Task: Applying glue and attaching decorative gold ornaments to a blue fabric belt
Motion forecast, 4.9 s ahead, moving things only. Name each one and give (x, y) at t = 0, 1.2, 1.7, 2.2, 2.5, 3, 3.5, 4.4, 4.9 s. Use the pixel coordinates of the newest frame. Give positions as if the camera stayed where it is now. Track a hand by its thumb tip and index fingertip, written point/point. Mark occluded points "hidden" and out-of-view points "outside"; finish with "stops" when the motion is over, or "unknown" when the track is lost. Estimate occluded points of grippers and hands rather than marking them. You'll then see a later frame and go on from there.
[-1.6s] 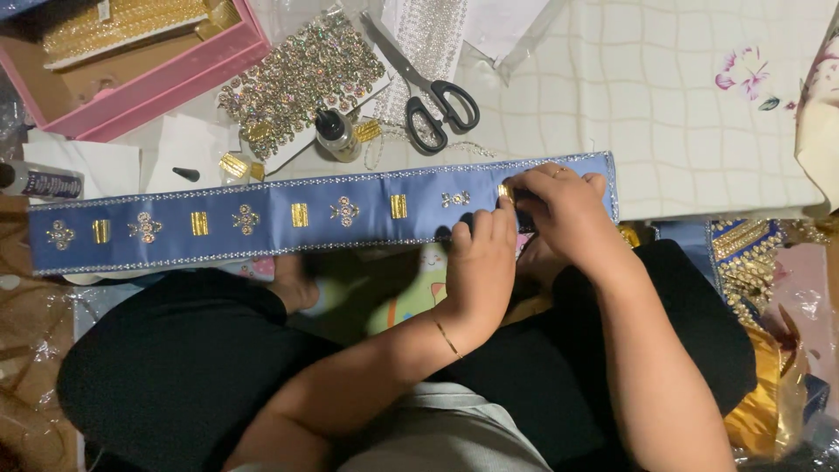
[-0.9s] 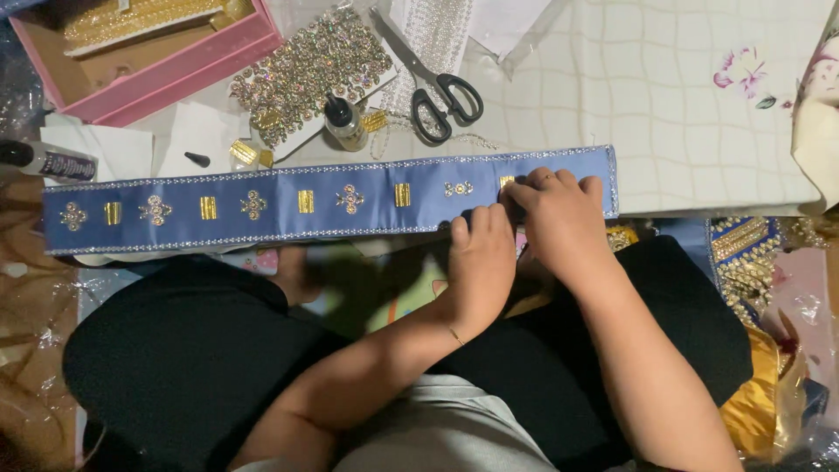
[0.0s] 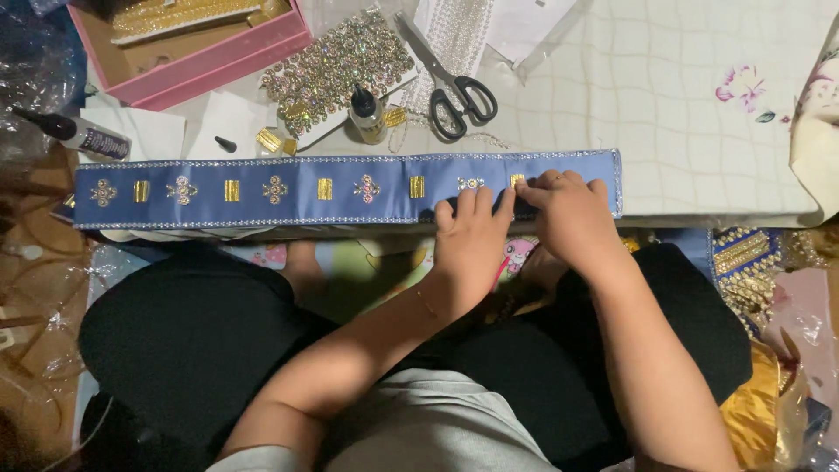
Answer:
left hand: (496, 216)/(511, 189) (504, 200)/(519, 184) (505, 200)/(524, 181) (502, 192)/(522, 177) (505, 201)/(521, 180) (508, 197)/(522, 181) (488, 270)/(516, 190) (528, 239)/(518, 188) (506, 221)/(510, 194)
right hand: (548, 210)/(519, 194) (535, 240)/(529, 208) (529, 249)/(526, 201) (536, 242)/(524, 205) (536, 252)/(524, 207) (543, 231)/(524, 206) (547, 235)/(527, 206) (551, 226)/(528, 207) (534, 228)/(528, 205)

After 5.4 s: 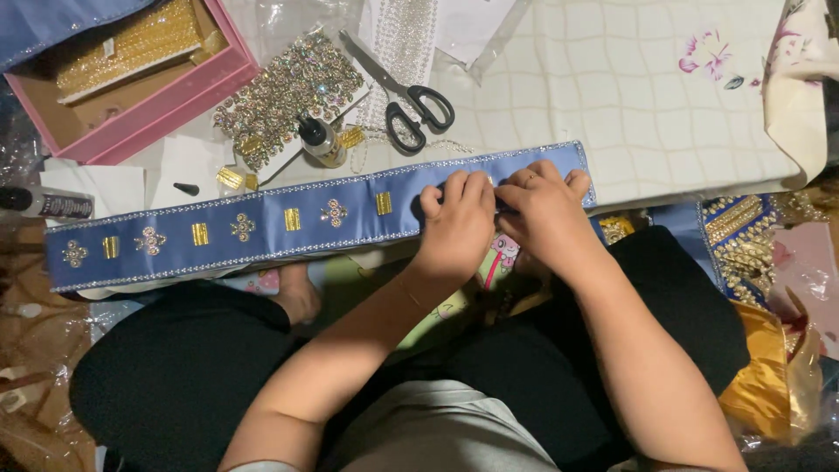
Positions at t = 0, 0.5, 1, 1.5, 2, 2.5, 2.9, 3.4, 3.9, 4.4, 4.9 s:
left hand: (484, 214)/(485, 188) (481, 191)/(484, 198) (478, 187)/(483, 199) (473, 183)/(482, 196) (477, 186)/(481, 192) (479, 183)/(483, 193) (483, 216)/(479, 195) (488, 209)/(483, 191) (479, 273)/(477, 256) (493, 243)/(484, 201) (502, 232)/(498, 194)
right hand: (500, 225)/(500, 203) (503, 213)/(499, 206) (509, 200)/(500, 196) (507, 205)/(497, 191) (503, 197)/(494, 189) (509, 191)/(492, 186) (526, 234)/(517, 238) (510, 182)/(518, 224) (500, 193)/(515, 228) (498, 193)/(518, 223) (497, 192)/(507, 219)

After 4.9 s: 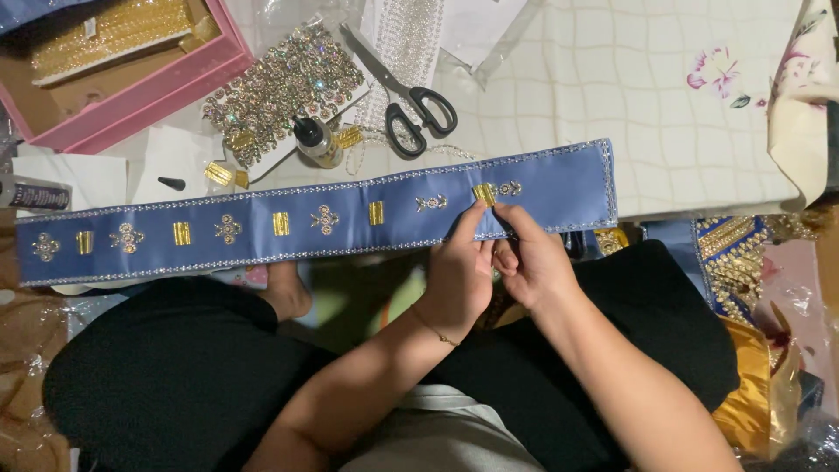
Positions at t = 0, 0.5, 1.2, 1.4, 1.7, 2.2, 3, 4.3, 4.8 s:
blue fabric belt: (316, 220) (313, 221) (298, 218) stops
small silver rhinestone ornament: (506, 190) (506, 190) (530, 175) (533, 166) (520, 145) (529, 148) stops
left hand: (499, 247)/(496, 207) (475, 212)/(481, 202) (479, 186)/(468, 201) (478, 180)/(467, 204) (478, 183)/(465, 207) (478, 197)/(469, 205) (477, 191)/(466, 209) (467, 194)/(457, 209) (463, 215)/(460, 212)
right hand: (495, 205)/(505, 232) (630, 186)/(692, 170) (531, 192)/(542, 185) (544, 174)/(554, 175) (530, 144)/(535, 127) (490, 193)/(478, 179) (477, 198)/(473, 189) (497, 237)/(478, 190) (494, 208)/(478, 192)

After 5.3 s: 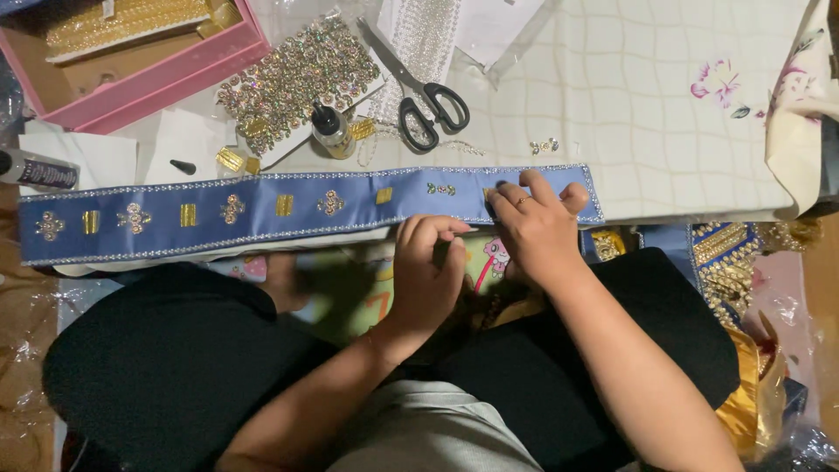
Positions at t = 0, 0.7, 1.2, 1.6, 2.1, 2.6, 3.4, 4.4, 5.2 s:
left hand: (463, 240)/(469, 233) (476, 219)/(481, 201) (483, 203)/(479, 203) (484, 193)/(481, 204) (479, 195)/(479, 202) (484, 198)/(482, 204) (481, 202)/(480, 206) (485, 224)/(482, 212) (488, 211)/(488, 205)
right hand: (500, 205)/(489, 193) (498, 210)/(490, 197) (505, 220)/(496, 201) (508, 217)/(494, 202) (508, 221)/(494, 199) (505, 227)/(499, 206) stops

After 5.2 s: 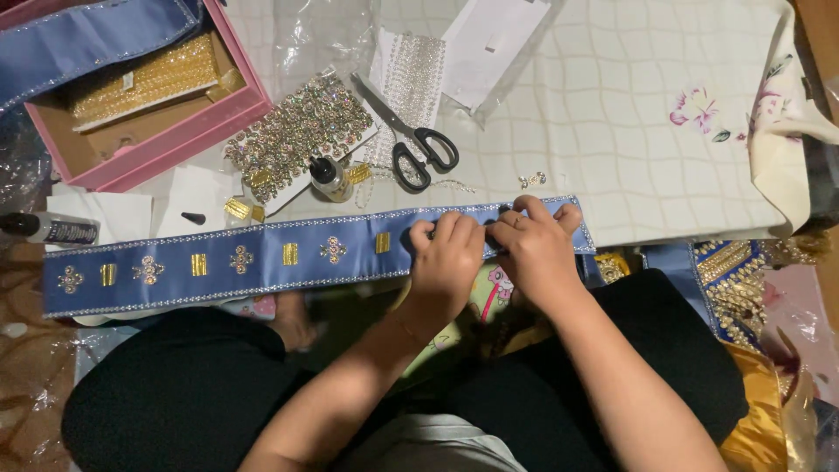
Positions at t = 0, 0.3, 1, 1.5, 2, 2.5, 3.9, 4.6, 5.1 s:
left hand: (481, 240)/(479, 234) (474, 235)/(476, 237) (469, 224)/(476, 236) (467, 232)/(477, 232) (471, 243)/(477, 228) (470, 242)/(472, 227) (474, 253)/(475, 227) (485, 268)/(470, 226) (447, 275)/(455, 253)
right hand: (503, 256)/(492, 239) (504, 257)/(494, 241) (503, 261)/(495, 237) (504, 263)/(493, 234) (496, 238)/(487, 230) (500, 253)/(491, 227) (499, 252)/(490, 231) (502, 264)/(490, 233) (481, 246)/(476, 227)

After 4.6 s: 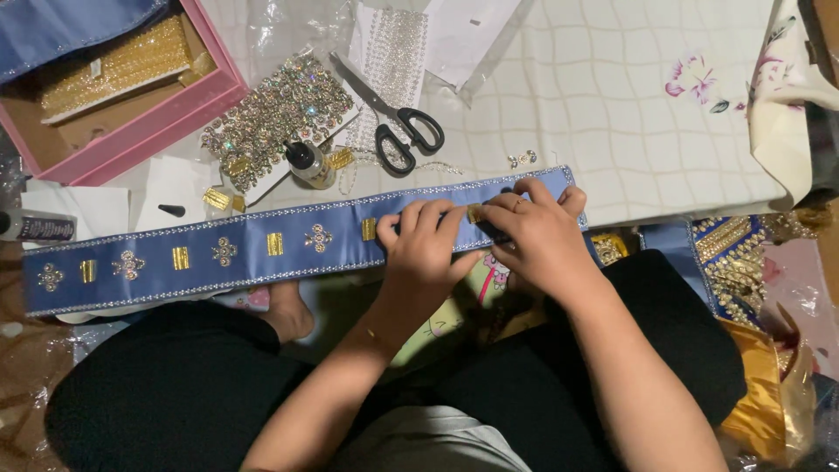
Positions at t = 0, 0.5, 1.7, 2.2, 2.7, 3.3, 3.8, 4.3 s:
left hand: (479, 253)/(462, 210) (440, 261)/(447, 238) (425, 258)/(449, 240) (431, 261)/(450, 238) (456, 246)/(480, 220) (455, 242)/(475, 219) (453, 244)/(474, 221) (460, 237)/(471, 218)
right hand: (497, 249)/(484, 217) (475, 231)/(470, 211) (485, 225)/(487, 199) (475, 229)/(476, 204) (478, 231)/(480, 205) (503, 221)/(500, 197) (491, 214)/(482, 201) (495, 227)/(488, 200)

